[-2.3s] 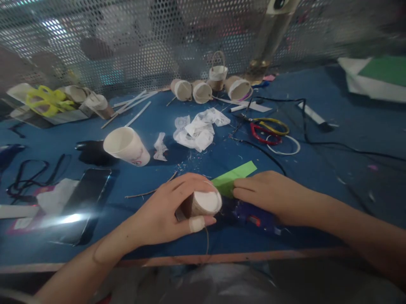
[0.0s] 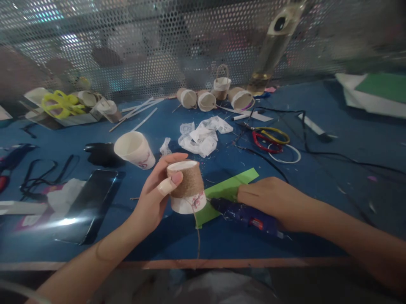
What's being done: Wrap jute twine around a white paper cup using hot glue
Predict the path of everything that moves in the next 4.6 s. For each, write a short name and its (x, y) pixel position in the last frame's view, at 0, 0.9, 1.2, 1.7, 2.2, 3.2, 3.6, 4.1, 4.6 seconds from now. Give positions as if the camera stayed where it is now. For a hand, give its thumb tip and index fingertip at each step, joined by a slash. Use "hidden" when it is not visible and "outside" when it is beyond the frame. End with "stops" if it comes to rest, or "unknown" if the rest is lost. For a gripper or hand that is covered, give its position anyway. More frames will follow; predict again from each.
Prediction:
left hand: (180, 171)/(186, 159) (182, 172)/(188, 162) (182, 173)/(187, 162) (181, 172)/(187, 164) (181, 173)/(187, 165) (178, 171)/(186, 162) (178, 170)/(185, 162) (178, 174)/(186, 163) (186, 185)/(191, 169)
right hand: (258, 210)/(241, 207) (257, 211)/(241, 208) (255, 210)/(240, 206) (255, 209)/(241, 207) (256, 210)/(241, 207) (254, 211)/(238, 207) (254, 210)/(239, 207) (254, 211)/(237, 205) (259, 210)/(233, 201)

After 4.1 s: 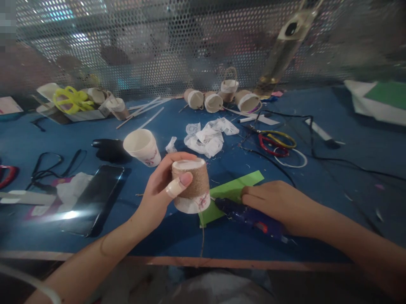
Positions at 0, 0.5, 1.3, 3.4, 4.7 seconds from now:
blue hot glue gun: (252, 219) (253, 217) (252, 216) hidden (272, 211)
left hand: (187, 171)/(195, 162) (195, 182)/(200, 167) (184, 162)/(191, 158) (203, 174)/(205, 167) (209, 182)/(199, 161)

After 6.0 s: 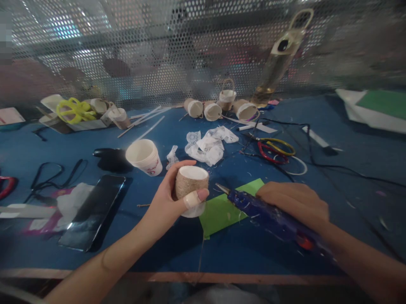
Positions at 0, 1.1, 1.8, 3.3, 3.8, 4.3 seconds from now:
twine-wrapped paper cup: (192, 191) (195, 193) (193, 193) (193, 193) (200, 201) (203, 207)
blue hot glue gun: (274, 220) (277, 222) (281, 214) (272, 210) stops
jute twine strand: (202, 247) (206, 248) (204, 247) (209, 250) (212, 252) (213, 254)
left hand: (209, 190)/(197, 165) (211, 192)/(201, 169) (204, 184)/(197, 166) (204, 182)/(199, 168) (215, 198)/(209, 178) (220, 209)/(214, 184)
right hand: (270, 204)/(260, 207) (272, 205)/(261, 207) (267, 198)/(263, 200) (259, 196)/(255, 199) (259, 202)/(255, 200) (258, 201)/(253, 200)

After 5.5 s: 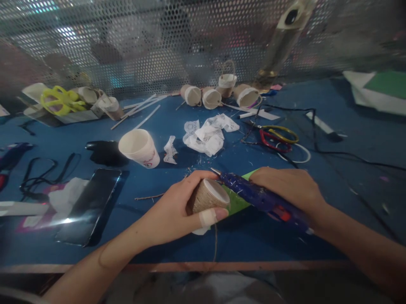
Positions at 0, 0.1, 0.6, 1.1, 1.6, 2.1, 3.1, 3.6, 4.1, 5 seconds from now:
twine-wrapped paper cup: (207, 203) (207, 203) (208, 203) (188, 182) (197, 185) (201, 185) (195, 180) (196, 180) (194, 177) (196, 177)
blue hot glue gun: (263, 199) (262, 199) (262, 199) (268, 171) (269, 168) (273, 180) (282, 210) (278, 211) (274, 212) (273, 215)
jute twine strand: (216, 243) (215, 244) (216, 244) (203, 234) (202, 235) (202, 236) (203, 233) (211, 234) stops
left hand: (228, 211)/(219, 181) (228, 211)/(218, 182) (228, 212)/(218, 182) (205, 178)/(176, 148) (211, 193)/(193, 173) (215, 198)/(198, 172) (193, 158)/(200, 163) (194, 158)/(196, 163) (194, 158)/(190, 159) (199, 165)/(187, 160)

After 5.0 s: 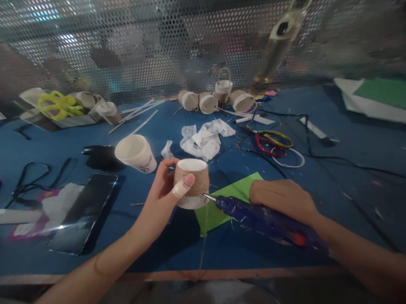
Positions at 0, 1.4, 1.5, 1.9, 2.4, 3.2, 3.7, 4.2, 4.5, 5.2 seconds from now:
twine-wrapped paper cup: (192, 183) (189, 181) (190, 182) (188, 179) (188, 181) (197, 188) (202, 193) (206, 198) (207, 199) (211, 207)
blue hot glue gun: (268, 221) (268, 220) (268, 220) (262, 201) (236, 194) (231, 195) stops
jute twine strand: (205, 239) (202, 240) (204, 240) (200, 238) (201, 240) (235, 256) (246, 237) (247, 236) (247, 237) (247, 231)
left hand: (194, 171)/(183, 166) (185, 167)/(184, 163) (186, 168)/(184, 165) (183, 164)/(182, 163) (183, 165)/(182, 165) (195, 175)/(189, 168) (202, 182)/(193, 175) (199, 178)/(196, 177) (200, 180)/(197, 180) (205, 185)/(206, 183)

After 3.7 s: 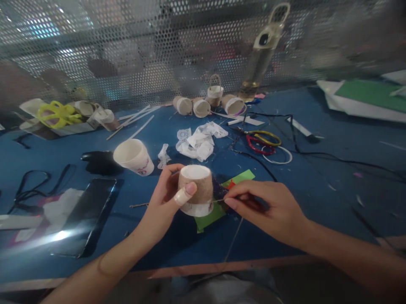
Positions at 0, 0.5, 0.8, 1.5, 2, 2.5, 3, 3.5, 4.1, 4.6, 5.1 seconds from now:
twine-wrapped paper cup: (196, 190) (199, 194) (201, 196) (204, 202) (214, 204) (210, 203) (210, 205) (210, 201) (195, 196) (199, 209) (193, 198)
blue hot glue gun: (222, 189) (222, 189) (222, 189) (222, 189) (222, 189) (222, 189) (222, 189) (222, 189) (222, 189) (235, 198) (281, 146)
jute twine strand: (237, 228) (238, 228) (238, 228) (236, 221) (239, 232) (239, 235) (237, 243) (235, 241) (231, 228) (224, 244) (215, 243)
left hand: (194, 179)/(187, 174) (192, 176)/(190, 176) (193, 178)/(192, 179) (198, 182)/(200, 181) (171, 193)/(165, 200) (105, 206)/(99, 194) (113, 204)/(106, 205) (182, 187)/(181, 190) (195, 187)/(193, 171) (200, 198)/(202, 183) (194, 183)/(198, 177)
right hand: (226, 198)/(227, 205) (224, 197)/(228, 206) (224, 197)/(228, 208) (230, 238)/(220, 173) (223, 224)/(220, 182) (220, 223)/(218, 181) (220, 224)/(217, 185) (221, 217)/(217, 179) (222, 212)/(217, 169) (255, 199)/(230, 185) (254, 160)/(249, 162)

